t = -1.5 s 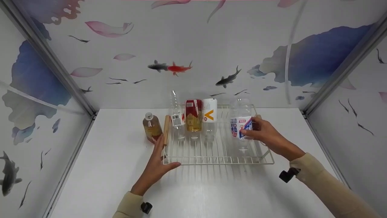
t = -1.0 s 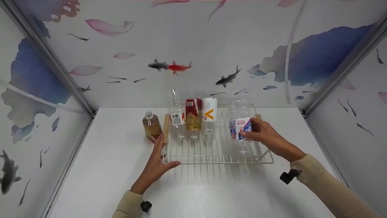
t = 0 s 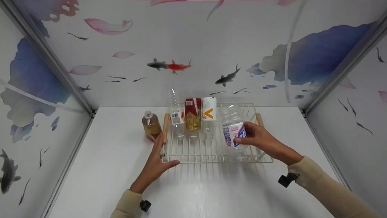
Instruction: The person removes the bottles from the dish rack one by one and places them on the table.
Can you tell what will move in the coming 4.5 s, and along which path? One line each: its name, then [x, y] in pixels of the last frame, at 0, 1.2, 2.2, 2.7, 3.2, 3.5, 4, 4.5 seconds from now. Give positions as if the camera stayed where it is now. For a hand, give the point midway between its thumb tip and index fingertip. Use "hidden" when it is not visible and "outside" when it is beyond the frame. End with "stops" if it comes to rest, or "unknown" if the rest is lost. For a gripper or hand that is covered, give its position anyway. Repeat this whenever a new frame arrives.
clear plastic bottle with blue and white label: [234, 133] [228, 140] [227, 146] [225, 149] [224, 152] [224, 153] stops
right hand: [237, 134] [232, 141] [230, 146] [229, 149] [228, 152] stops

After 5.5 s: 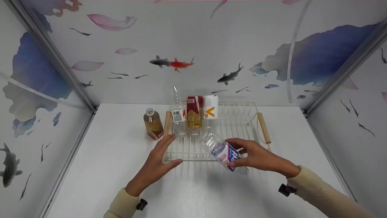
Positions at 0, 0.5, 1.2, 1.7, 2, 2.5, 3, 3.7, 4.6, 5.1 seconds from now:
clear plastic bottle with blue and white label: [223, 153] [222, 154] [221, 156] [220, 155] [219, 156] [219, 157] [217, 159] [217, 160] [215, 164] [215, 166]
left hand: [183, 149] [187, 151] [191, 154] [193, 154] [195, 154] [198, 155] [198, 156] [199, 156] [208, 161] [211, 163]
right hand: [228, 153] [227, 153] [226, 155] [225, 155] [225, 156] [225, 157] [224, 159] [223, 160] [222, 163] [222, 165]

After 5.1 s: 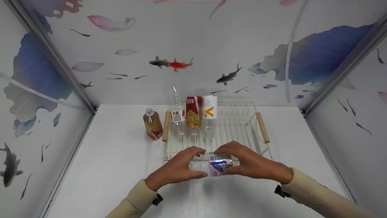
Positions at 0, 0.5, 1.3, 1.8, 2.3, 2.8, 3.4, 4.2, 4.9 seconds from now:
clear plastic bottle with blue and white label: [214, 165] [214, 166] [214, 166] [215, 166] [213, 166] [211, 164] [208, 161] [203, 158] [197, 154]
left hand: [211, 163] [213, 165] [216, 166] [218, 167] [215, 167] [213, 165] [208, 164] [202, 162] [196, 158]
right hand: [221, 164] [219, 166] [218, 169] [218, 169] [218, 167] [218, 165] [219, 160] [221, 156] [222, 148]

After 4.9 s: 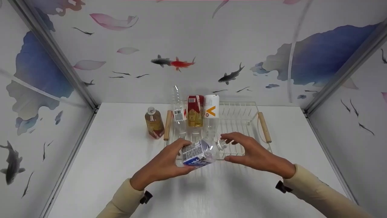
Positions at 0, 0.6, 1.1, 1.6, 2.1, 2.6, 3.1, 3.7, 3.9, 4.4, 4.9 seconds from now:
clear plastic bottle with blue and white label: [199, 153] [187, 148] [178, 145] [167, 143] [156, 140] [144, 139] [138, 138] [136, 138] [136, 137] stops
left hand: [198, 157] [189, 152] [179, 149] [168, 147] [159, 145] [148, 145] [142, 144] [140, 142] [140, 141] [141, 139] [142, 138]
right hand: [224, 148] [228, 139] [230, 135] [231, 133] [232, 130] [232, 127] [234, 126] [236, 125] stops

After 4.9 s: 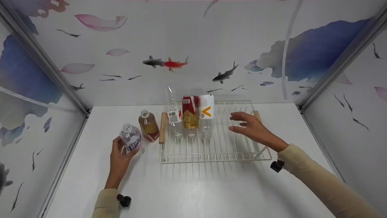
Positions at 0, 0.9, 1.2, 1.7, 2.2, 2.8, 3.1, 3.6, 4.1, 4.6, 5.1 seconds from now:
clear bottle with white label and orange V: [207, 116] [207, 116] [207, 116] [207, 116] [207, 116] [207, 116] [207, 116] [207, 116] [207, 116] [207, 116] [216, 111]
left hand: [136, 142] [135, 153] [138, 157] [152, 160] [162, 157] [169, 151] [170, 149] stops
right hand: [232, 122] [227, 118] [227, 117] [225, 116] [222, 115] [217, 115] [216, 115] [213, 115] [211, 119] [211, 119] [219, 114]

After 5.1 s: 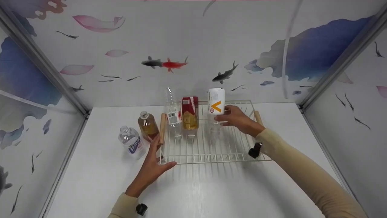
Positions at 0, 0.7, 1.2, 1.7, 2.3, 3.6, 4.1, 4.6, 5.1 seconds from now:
clear bottle with white label and orange V: [216, 111] [224, 114] [230, 115] [235, 117] [239, 120] [238, 125] [235, 128] [234, 131] [232, 133]
right hand: [219, 114] [227, 118] [233, 119] [239, 122] [243, 124] [242, 129] [240, 133] [239, 136] [238, 138]

